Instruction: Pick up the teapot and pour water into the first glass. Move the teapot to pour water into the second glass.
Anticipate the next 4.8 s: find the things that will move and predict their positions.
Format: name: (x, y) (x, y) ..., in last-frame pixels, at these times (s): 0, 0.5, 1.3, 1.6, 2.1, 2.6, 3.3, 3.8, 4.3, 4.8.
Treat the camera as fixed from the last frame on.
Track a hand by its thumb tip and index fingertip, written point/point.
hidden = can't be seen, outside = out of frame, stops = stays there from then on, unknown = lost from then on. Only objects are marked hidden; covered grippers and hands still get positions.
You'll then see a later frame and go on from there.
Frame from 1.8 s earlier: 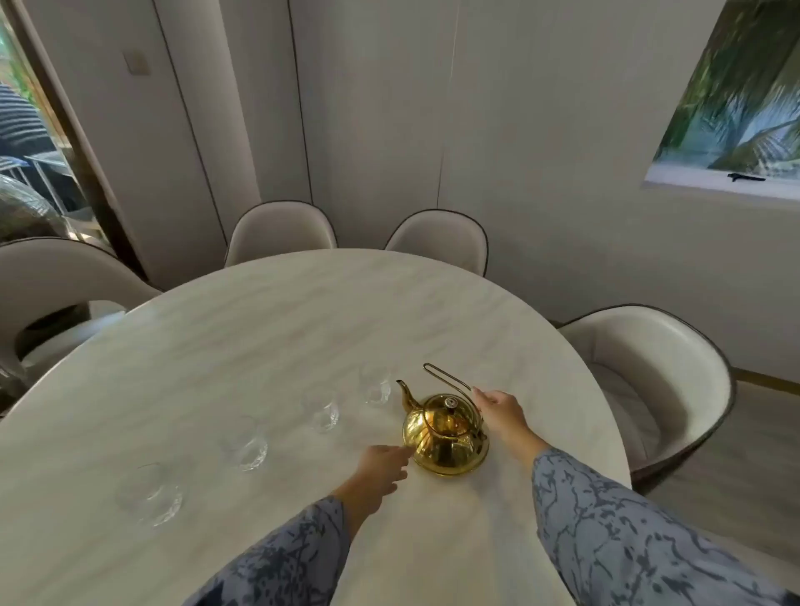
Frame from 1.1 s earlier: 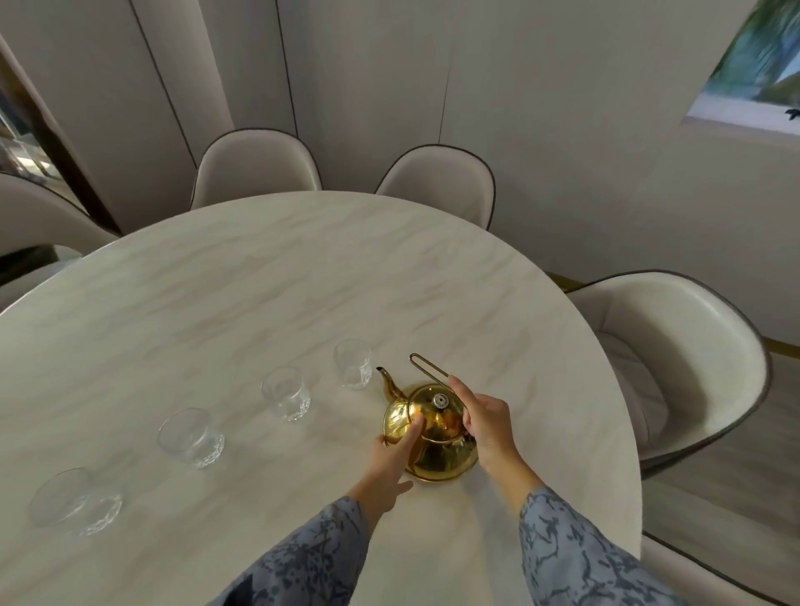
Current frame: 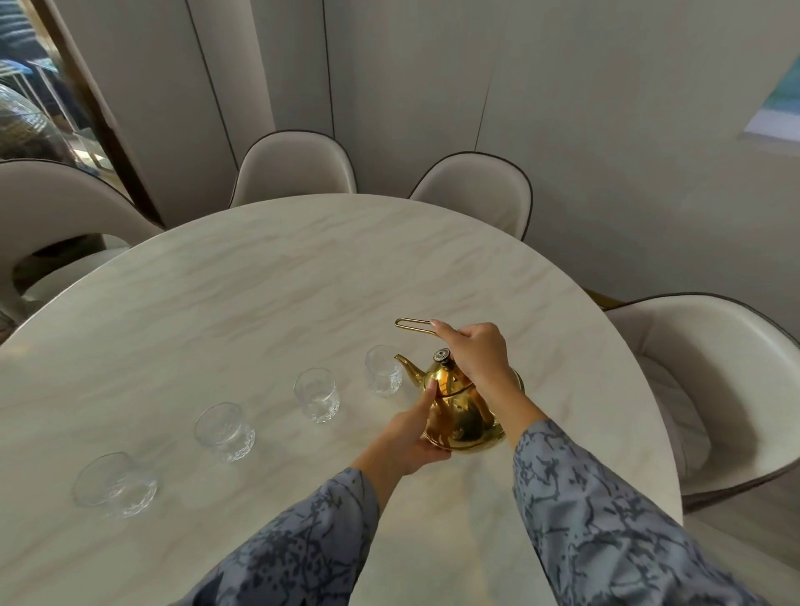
gold metal teapot: (464, 405) (471, 397) (488, 395) (491, 395) (489, 399) (464, 408) (422, 416) (384, 435) stops
left hand: (440, 379)/(435, 412) (440, 371)/(447, 400) (454, 365)/(460, 398) (457, 362)/(463, 399) (455, 368)/(458, 405) (440, 372)/(437, 409) (396, 382)/(400, 419) (359, 402)/(364, 434) (346, 401)/(359, 437) (340, 400)/(360, 434)
right hand: (433, 318)/(450, 357) (424, 307)/(448, 340) (434, 292)/(458, 324) (438, 289)/(462, 317) (438, 293)/(461, 322) (435, 310)/(451, 349) (409, 329)/(422, 371) (346, 343)/(370, 377) (333, 338)/(353, 362) (329, 332)/(350, 355)

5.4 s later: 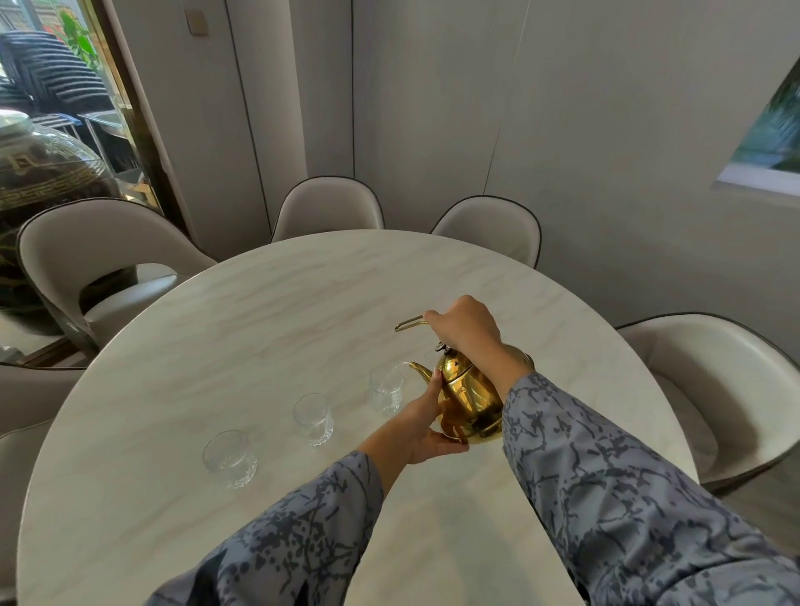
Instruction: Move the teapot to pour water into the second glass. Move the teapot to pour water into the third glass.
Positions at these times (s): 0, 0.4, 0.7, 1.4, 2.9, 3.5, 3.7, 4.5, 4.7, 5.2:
gold metal teapot: (476, 394) (476, 394) (463, 405) (439, 414) (380, 433) (380, 424) (380, 423) (382, 426) (376, 438) (361, 445)
left hand: (444, 366)/(453, 404) (446, 364)/(453, 404) (437, 374)/(443, 409) (417, 383)/(416, 418) (346, 409)/(358, 440) (346, 400)/(362, 435) (345, 400)/(362, 434) (348, 399)/(360, 435) (347, 410)/(357, 443) (332, 416)/(345, 450)
right hand: (428, 312)/(446, 326) (430, 312)/(447, 328) (434, 323)/(447, 346) (435, 340)/(441, 374) (332, 350)/(349, 365) (330, 342)/(346, 356) (329, 341)/(345, 354) (330, 343)/(346, 358) (336, 352)/(351, 373) (341, 365)/(350, 403)

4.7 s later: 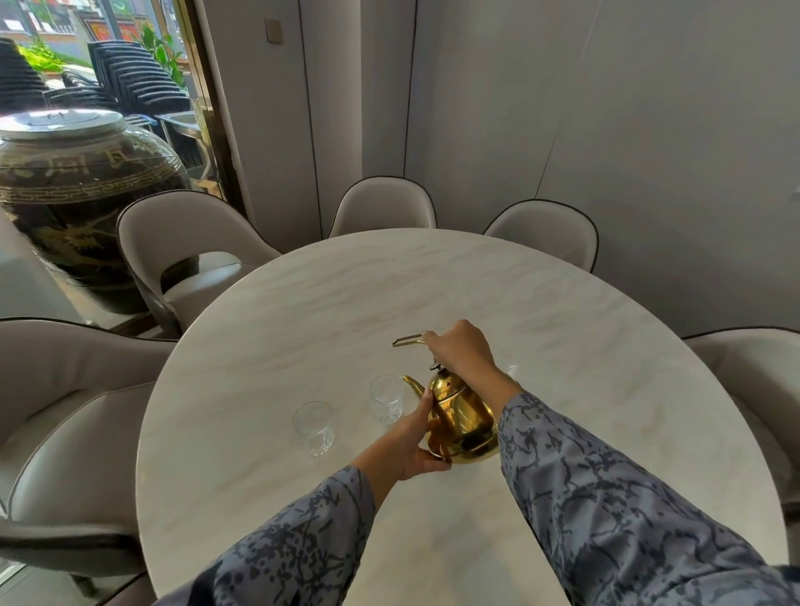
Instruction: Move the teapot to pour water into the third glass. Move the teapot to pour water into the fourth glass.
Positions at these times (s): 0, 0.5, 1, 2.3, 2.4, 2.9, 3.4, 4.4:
gold metal teapot: (462, 415) (447, 421) (404, 437) (393, 425) (394, 424) (395, 419) (397, 418) (401, 452)
left hand: (436, 387)/(439, 420) (420, 392)/(425, 427) (379, 412)/(382, 447) (364, 404)/(376, 436) (364, 403)/(378, 435) (366, 396)/(380, 431) (367, 396)/(374, 433) (375, 428)/(370, 459)
right hand: (427, 333)/(443, 352) (432, 345)/(439, 380) (372, 357)/(390, 391) (333, 355)/(355, 369) (333, 354)/(354, 367) (333, 348)/(352, 361) (335, 348)/(355, 361) (375, 369)/(390, 406)

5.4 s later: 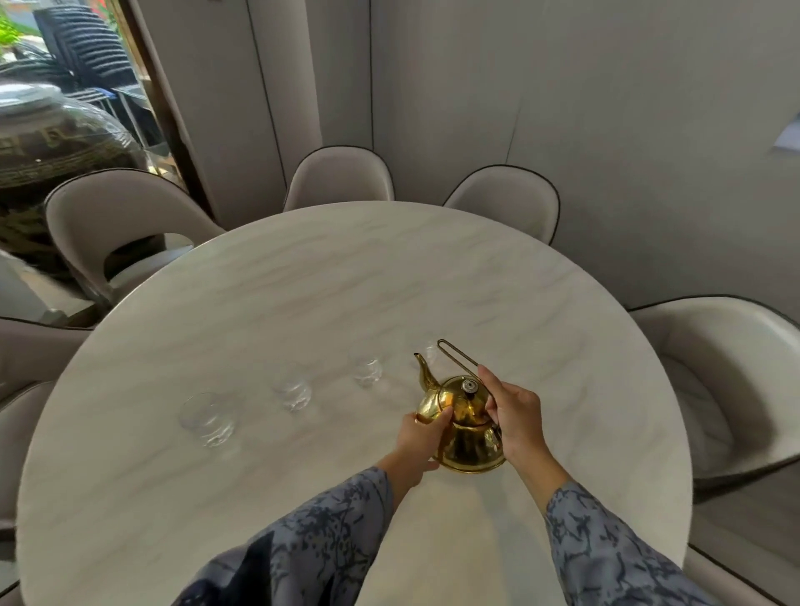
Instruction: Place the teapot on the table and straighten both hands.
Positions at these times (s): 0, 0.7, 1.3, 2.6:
gold metal teapot: (465, 424) (506, 392) (509, 389) hidden
left hand: (449, 406)/(431, 417) (506, 388)/(483, 386) (494, 412)/(462, 400) (315, 327)/(293, 283)
right hand: (479, 370)/(488, 406) (531, 356)/(527, 386) (527, 352)/(526, 377) (408, 318)/(429, 262)

